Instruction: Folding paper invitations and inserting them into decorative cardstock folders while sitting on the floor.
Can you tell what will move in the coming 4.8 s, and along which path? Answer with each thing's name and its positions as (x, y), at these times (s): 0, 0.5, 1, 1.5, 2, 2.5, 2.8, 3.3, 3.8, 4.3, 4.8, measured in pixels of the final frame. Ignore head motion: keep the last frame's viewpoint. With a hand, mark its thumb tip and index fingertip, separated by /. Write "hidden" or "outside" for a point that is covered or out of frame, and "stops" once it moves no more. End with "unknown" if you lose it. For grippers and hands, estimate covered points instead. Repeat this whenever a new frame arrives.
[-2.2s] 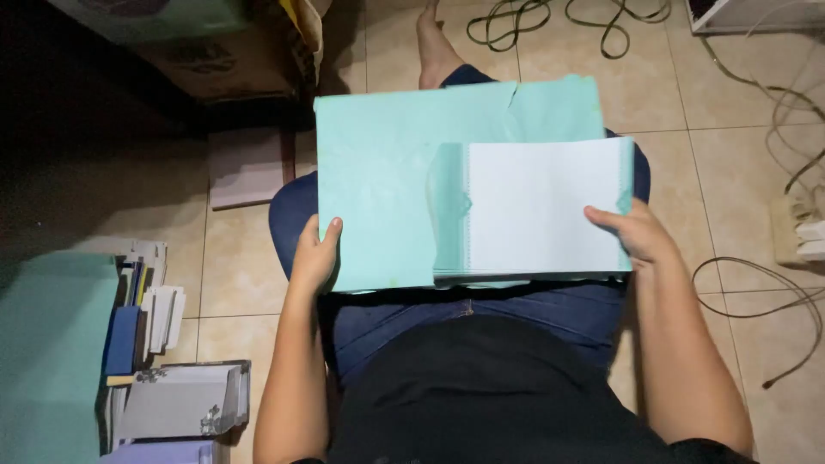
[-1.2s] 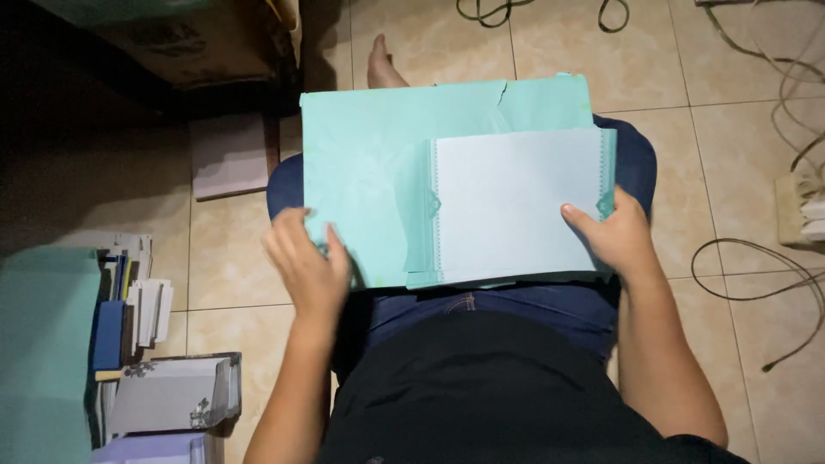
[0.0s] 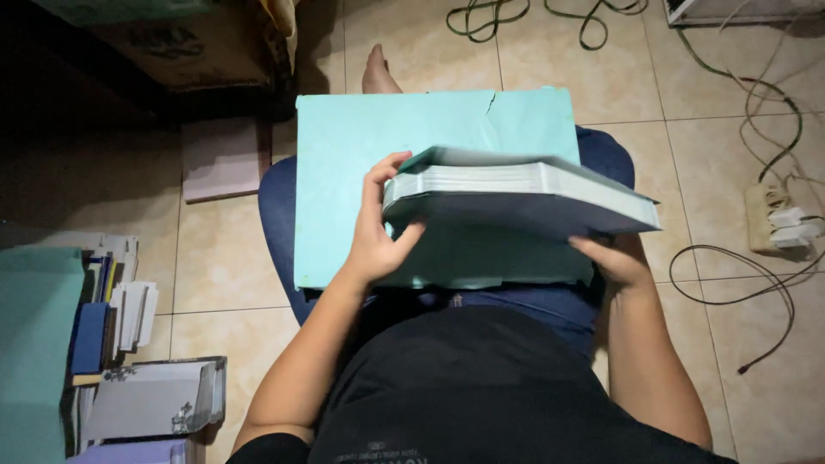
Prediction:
stack of teal and white invitations: (516, 200) (513, 198) (516, 204) (511, 186) (513, 201) (518, 204) (524, 203) (539, 184) (533, 182) stops
left hand: (426, 216)/(402, 174) (426, 219)/(406, 177) (435, 214)/(414, 187) (429, 196)/(414, 194) (437, 197)/(423, 186) (491, 217)/(491, 187) (490, 216)/(481, 180) (432, 215)/(414, 178) (514, 207)/(504, 164) (514, 207)/(507, 166) (513, 206)/(544, 167)
right hand: (564, 237)/(589, 204) (577, 240)/(599, 208) (571, 231)/(578, 221) (562, 211)/(583, 194) (568, 208)/(577, 185) (573, 211)/(581, 188) (582, 209)/(587, 184) (597, 188)/(601, 163) (598, 181)/(603, 164) (590, 186)/(601, 172) (586, 208)/(622, 185)

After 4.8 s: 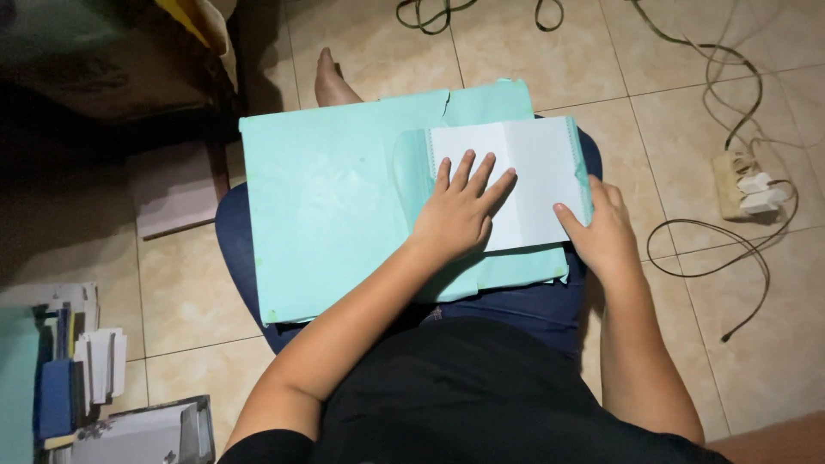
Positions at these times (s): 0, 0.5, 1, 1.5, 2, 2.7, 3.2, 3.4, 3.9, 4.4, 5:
stack of teal and white invitations: (496, 184) (539, 178) stops
teal and cream invitation card: hidden (501, 183) (492, 181) (478, 184) (460, 192) (460, 192) (458, 193) (461, 194) (459, 193) stops
left hand: (482, 212)/(509, 169) (501, 209)/(508, 172) (489, 208)/(507, 171) (483, 206)/(494, 167) (485, 205)/(483, 162) (486, 202)/(478, 158) (485, 202)/(477, 159) (484, 204)/(475, 160) (486, 203)/(474, 157) (481, 197)/(473, 158) (477, 197)/(474, 159)
right hand: (555, 206)/(589, 179) (576, 171)/(576, 166) (563, 181)/(575, 160) (546, 203)/(526, 174) (502, 205)/(492, 171) (490, 176)/(498, 137) (493, 199)/(497, 158) (486, 160)/(493, 124) (491, 185)/(497, 146) (495, 211)/(498, 171) (495, 212)/(496, 172)

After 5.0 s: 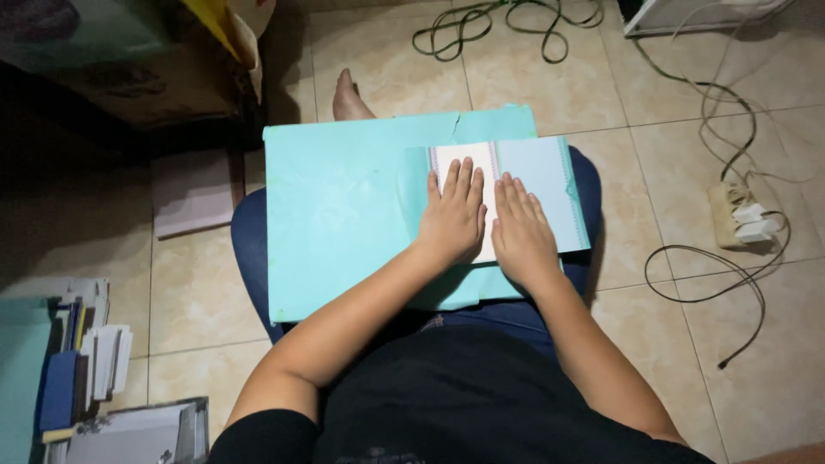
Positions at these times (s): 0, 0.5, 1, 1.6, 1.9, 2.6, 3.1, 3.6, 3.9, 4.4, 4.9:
left hand: (482, 206)/(479, 170) (491, 200)/(496, 166) (492, 195)/(492, 161) (488, 194)/(488, 159) (487, 195)/(488, 160) (487, 187)/(491, 154) (492, 172)/(497, 140) stops
right hand: (498, 220)/(499, 183) (501, 219)/(504, 180) (495, 193)/(503, 157) (493, 203)/(503, 166) (496, 192)/(504, 155) (491, 209)/(498, 173) (491, 221)/(501, 183) (491, 212)/(500, 175) (496, 194)/(503, 157) (497, 191)/(499, 158) (498, 195)/(502, 164)

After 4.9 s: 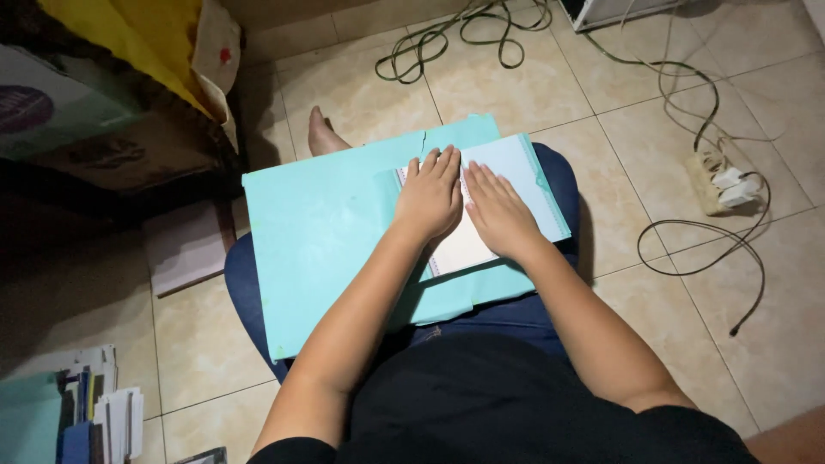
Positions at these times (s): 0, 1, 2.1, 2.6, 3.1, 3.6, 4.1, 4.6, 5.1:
teal and cream invitation card: (438, 219) (435, 221) (437, 140) (438, 206) (429, 214) stops
left hand: (457, 179)/(456, 151) (454, 180)/(464, 154) (365, 194)/(361, 192) (437, 199)/(439, 187) (429, 206)/(423, 161) (440, 208)/(431, 173) stops
right hand: (468, 202)/(468, 172) (473, 225)/(472, 193) (464, 217)/(506, 174) (481, 214)/(482, 179) (472, 226)/(455, 223) (474, 239)/(454, 210) (461, 209)/(443, 182) (457, 189)/(433, 161) (460, 188)/(444, 162)

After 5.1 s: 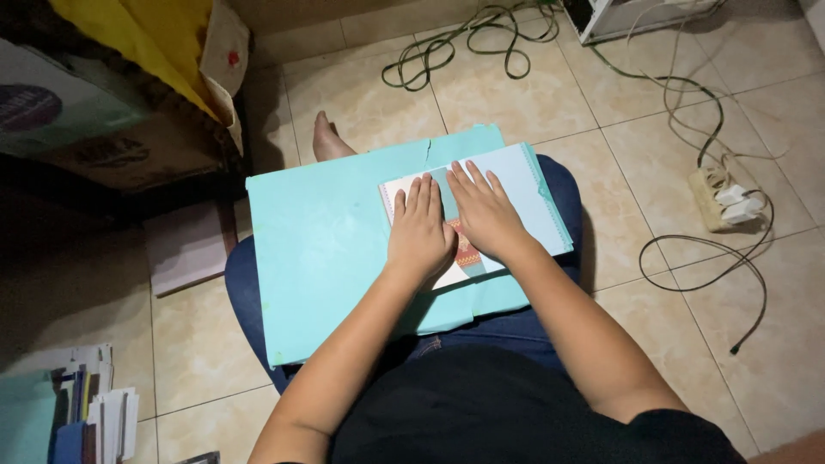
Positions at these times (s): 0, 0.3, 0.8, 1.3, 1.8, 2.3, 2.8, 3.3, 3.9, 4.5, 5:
left hand: (444, 224)/(434, 183) (444, 221)/(434, 182) (443, 222)/(434, 182) (449, 221)/(443, 179) (461, 221)/(460, 185) (444, 221)/(456, 186) (451, 216)/(451, 185) stops
right hand: (464, 203)/(450, 175) (479, 235)/(458, 205) (467, 208)/(442, 180) (465, 222)/(452, 190) (479, 235)/(464, 202) (481, 237)/(464, 204) (477, 217)/(451, 192) (482, 238)/(461, 207) (486, 249)/(466, 216) (479, 239)/(463, 209) (481, 255)/(462, 225)

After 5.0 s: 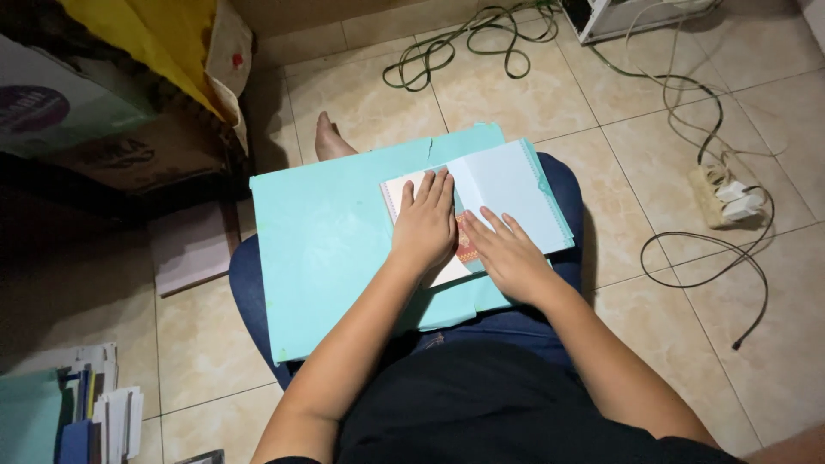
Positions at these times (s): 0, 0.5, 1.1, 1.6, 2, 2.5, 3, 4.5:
teal and cream invitation card: (433, 227) (437, 227) (435, 232) (436, 231) (442, 225) (449, 216) (447, 220) (433, 232)
left hand: (449, 209)/(450, 176) (449, 201)/(454, 168) (455, 225)/(457, 186) (436, 224)/(433, 188) (444, 222)/(451, 199) (459, 217)/(462, 206) (459, 224)/(460, 210) (453, 209)/(438, 179)
right hand: (481, 252)/(462, 222) (482, 244)/(472, 216) (483, 250)/(469, 220) (452, 265)/(471, 224) (488, 237)/(495, 189) (494, 233)/(484, 197) (497, 233)/(484, 204) (470, 241)/(457, 211)

